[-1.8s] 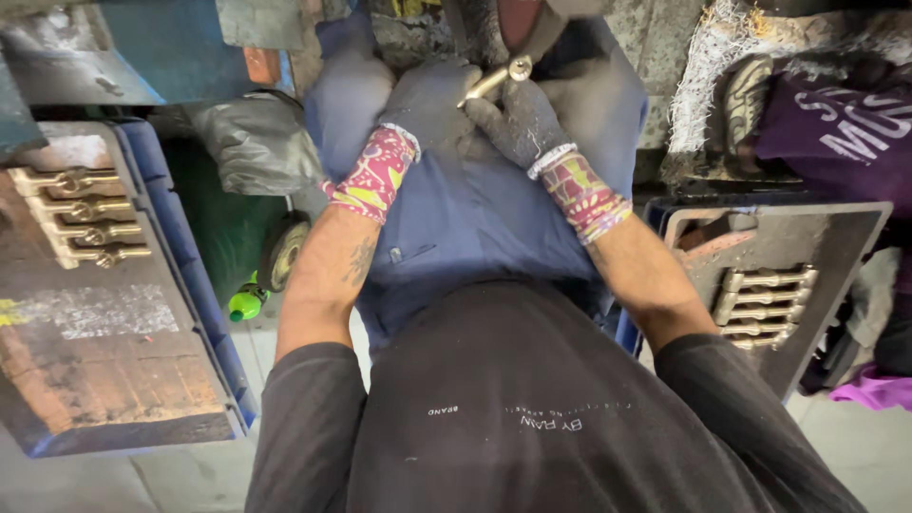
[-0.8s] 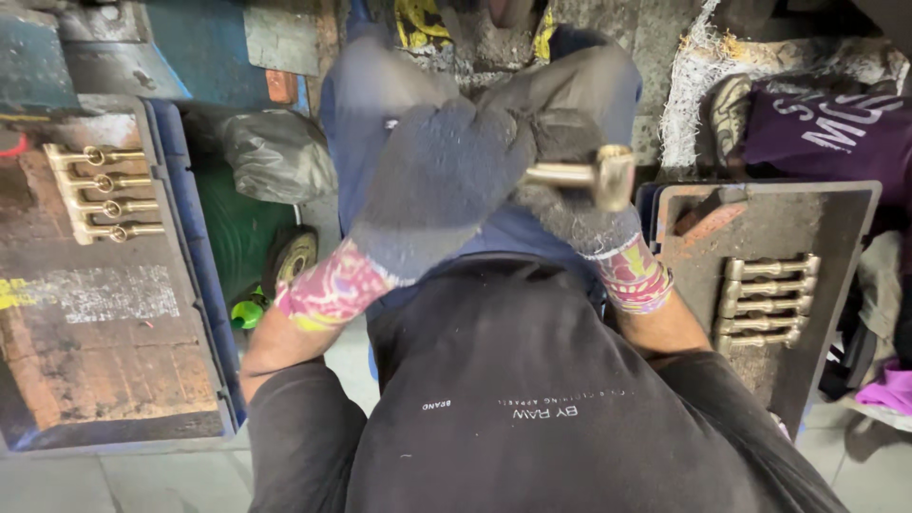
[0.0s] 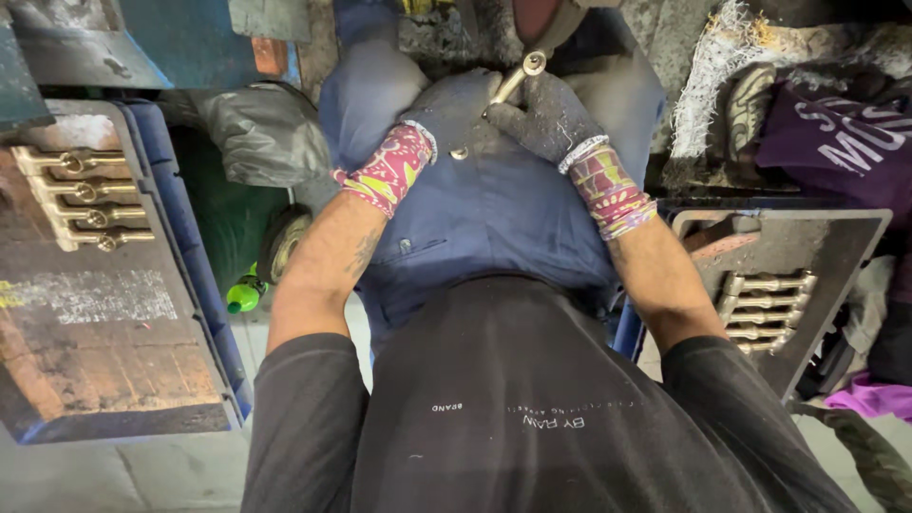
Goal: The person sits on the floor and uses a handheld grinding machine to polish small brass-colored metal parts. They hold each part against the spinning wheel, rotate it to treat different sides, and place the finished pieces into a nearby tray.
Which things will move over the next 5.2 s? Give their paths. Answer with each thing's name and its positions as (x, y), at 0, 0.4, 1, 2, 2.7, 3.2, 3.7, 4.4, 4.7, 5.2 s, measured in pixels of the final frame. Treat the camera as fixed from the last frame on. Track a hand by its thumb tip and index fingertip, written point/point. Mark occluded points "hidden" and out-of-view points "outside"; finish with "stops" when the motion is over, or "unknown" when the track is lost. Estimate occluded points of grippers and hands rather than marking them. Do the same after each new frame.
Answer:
brass fitting: (496, 101) (490, 108) (551, 247) (494, 90) (564, 242) (544, 169) (506, 112) (560, 248) (535, 227) (512, 196)
left hand: (484, 124)/(489, 95) (492, 124)/(489, 91) (540, 291)/(569, 258) (480, 97)/(487, 78) (548, 241)/(581, 213) (539, 181)/(539, 139) (507, 132)/(495, 114) (480, 214)/(486, 162) (441, 193)/(445, 180) (483, 201)/(498, 176)
right hand: (494, 111)/(504, 95) (484, 119)/(493, 103) (628, 210)/(608, 185) (502, 98)/(494, 99) (590, 227)/(607, 197) (544, 194)/(566, 156) (504, 117)/(506, 105) (566, 245)/(539, 228) (536, 230)/(508, 229) (506, 259)/(496, 251)

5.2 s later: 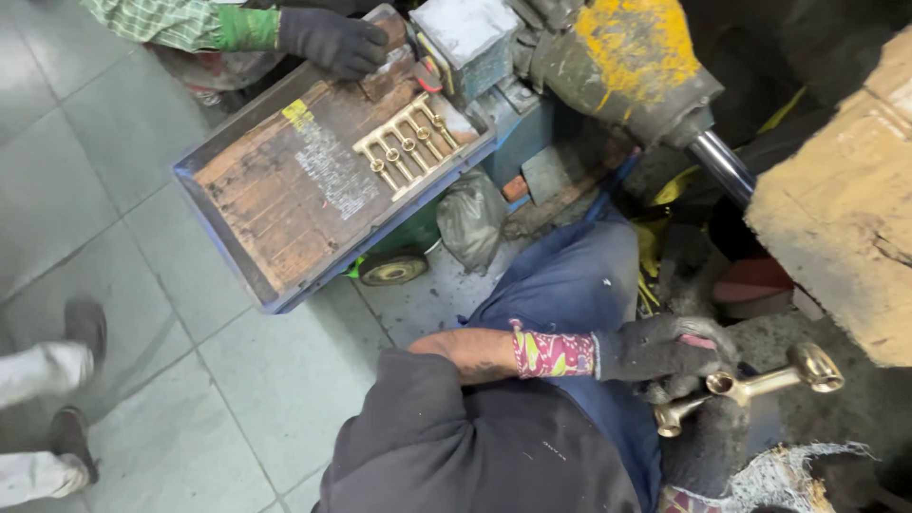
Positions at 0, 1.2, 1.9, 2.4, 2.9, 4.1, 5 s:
brass fitting: (730, 386) (743, 343) (742, 358) (746, 342) (757, 369) (802, 455) (814, 472)
left hand: (710, 371)/(719, 367) (731, 334)/(715, 338) (727, 358)/(699, 349) (734, 338)/(708, 335) (748, 363)/(721, 357) (748, 434)/(788, 441) (772, 447)/(803, 445)
right hand: (686, 418)/(672, 407) (735, 341)/(745, 349) (734, 351)/(747, 352) (739, 345)/(747, 340) (743, 363)/(764, 373) (774, 441)/(822, 438) (782, 471)/(831, 474)

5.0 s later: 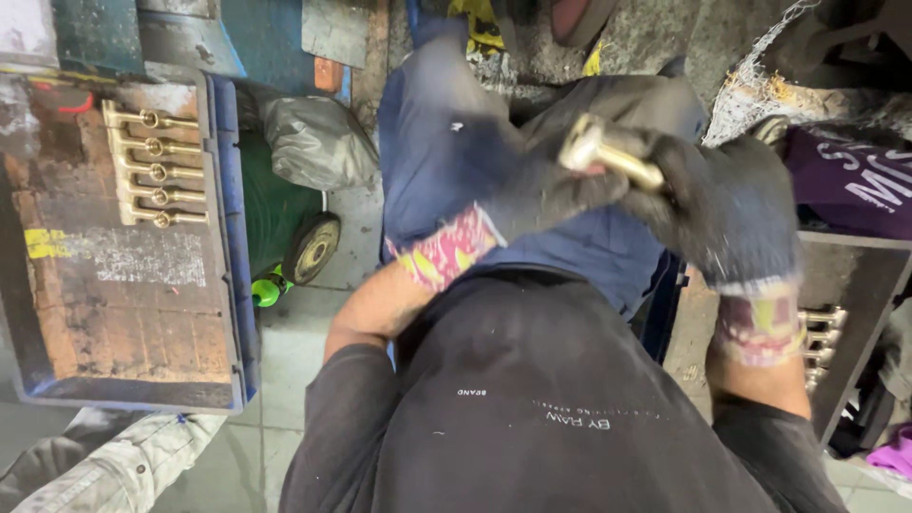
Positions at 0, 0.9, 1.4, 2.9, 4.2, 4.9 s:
brass fitting: (648, 174) (582, 72) (595, 149) (557, 171) (540, 84) (535, 86)
left hand: (605, 183)/(634, 151) (568, 72)/(570, 89) (586, 179)/(588, 118) (552, 198)/(563, 140) (540, 79)/(528, 79) (536, 77)/(524, 78)
right hand: (619, 202)/(659, 164) (567, 88)/(586, 68) (583, 174)/(594, 123) (565, 174)/(588, 135) (524, 98)/(531, 96) (517, 99)/(529, 100)

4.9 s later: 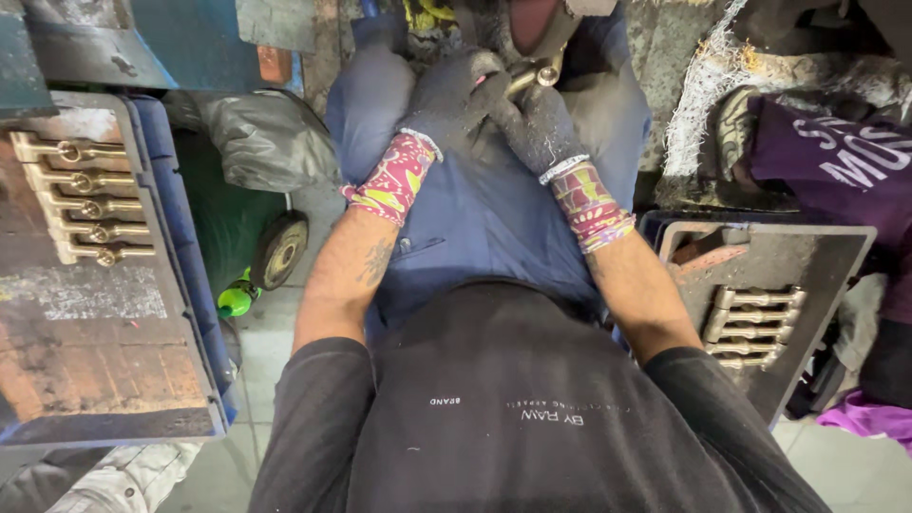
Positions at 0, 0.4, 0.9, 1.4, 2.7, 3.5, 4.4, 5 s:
brass fitting: (509, 88) (502, 84) (508, 89) (556, 221) (517, 102) (550, 163) (611, 232) (615, 236)
left hand: (508, 81)/(497, 79) (502, 74)/(492, 84) (503, 97)/(494, 87) (567, 289)/(565, 239) (518, 93)/(505, 103) (554, 176)/(547, 132) (607, 250)/(612, 202) (617, 279)/(634, 224)
right hand: (490, 102)/(503, 100) (486, 101)/(497, 98) (487, 111)/(502, 83) (562, 196)/(599, 159) (504, 117)/(522, 101) (568, 171)/(569, 141) (618, 248)/(630, 208) (620, 247)/(637, 202)

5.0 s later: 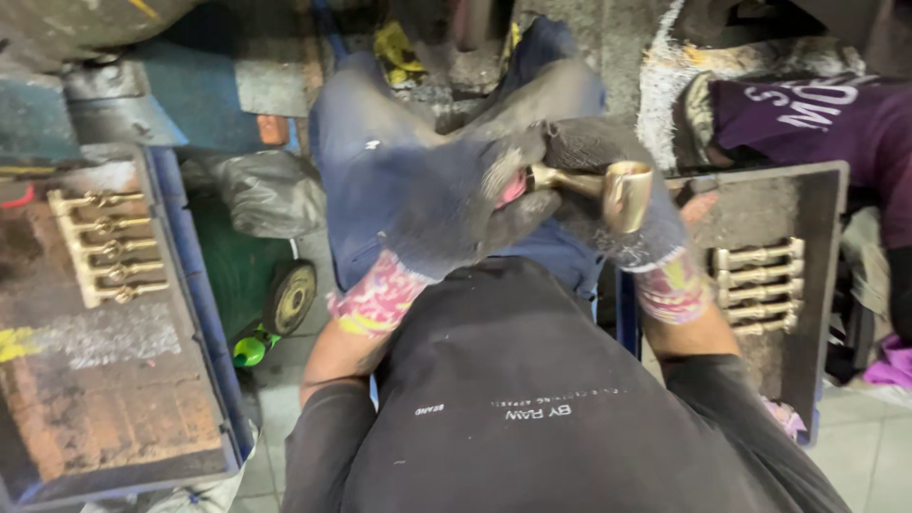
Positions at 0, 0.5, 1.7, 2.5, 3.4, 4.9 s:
brass fitting: (542, 177) (543, 190) (468, 105) (735, 300) (755, 313) (755, 313)
brass fitting: (97, 200) (97, 200) (97, 200) (97, 200) (97, 200) (119, 208)
left hand: (542, 204)/(535, 142) (554, 216)/(548, 163) (467, 114)/(470, 103) (364, 96)/(364, 88) (348, 78)/(354, 66) (98, 220)/(86, 236)
right hand: (564, 201)/(566, 155) (545, 209)/(555, 182) (455, 121)/(459, 80) (729, 287)/(734, 298) (784, 316)/(805, 316) (465, 59)/(468, 34)

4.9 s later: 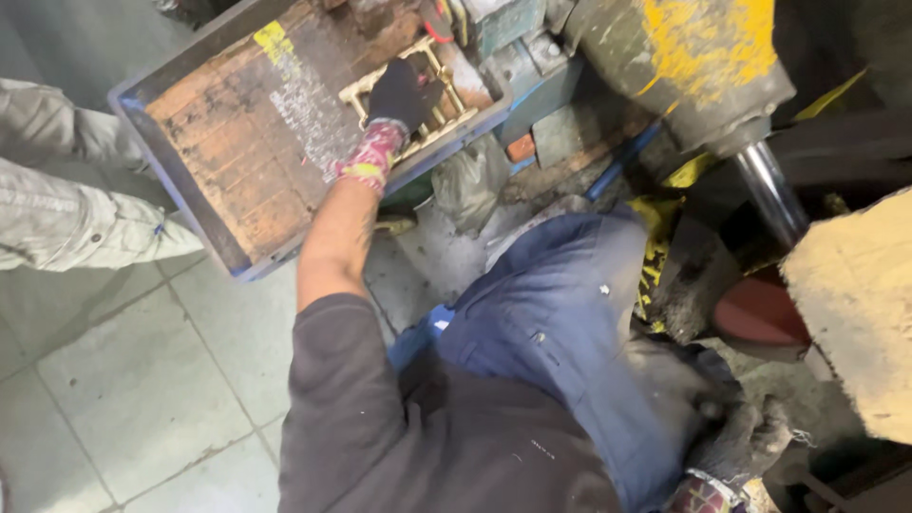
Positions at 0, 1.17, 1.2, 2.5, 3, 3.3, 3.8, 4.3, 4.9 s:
brass fitting: (446, 80) (573, 276) (592, 298) (701, 371) (702, 359) (701, 342) (693, 333) (692, 339) (701, 339)
reddish-brown polishing compound bar: outside outside outside outside outside outside (824, 484) (789, 404) outside
left hand: (439, 83)/(414, 71) (567, 298)/(581, 285) (591, 323)/(604, 311) (682, 403)/(675, 377) (701, 388)/(718, 362) (691, 369)/(693, 338) (685, 354)/(677, 332) (681, 355)/(686, 340) (698, 338)/(697, 322)
right hand: (747, 409)/(766, 399) (659, 392)/(674, 360) (652, 393)/(665, 353) (709, 484)/(795, 494) outside outside (765, 459)/(801, 459) (745, 391)/(778, 389) outside

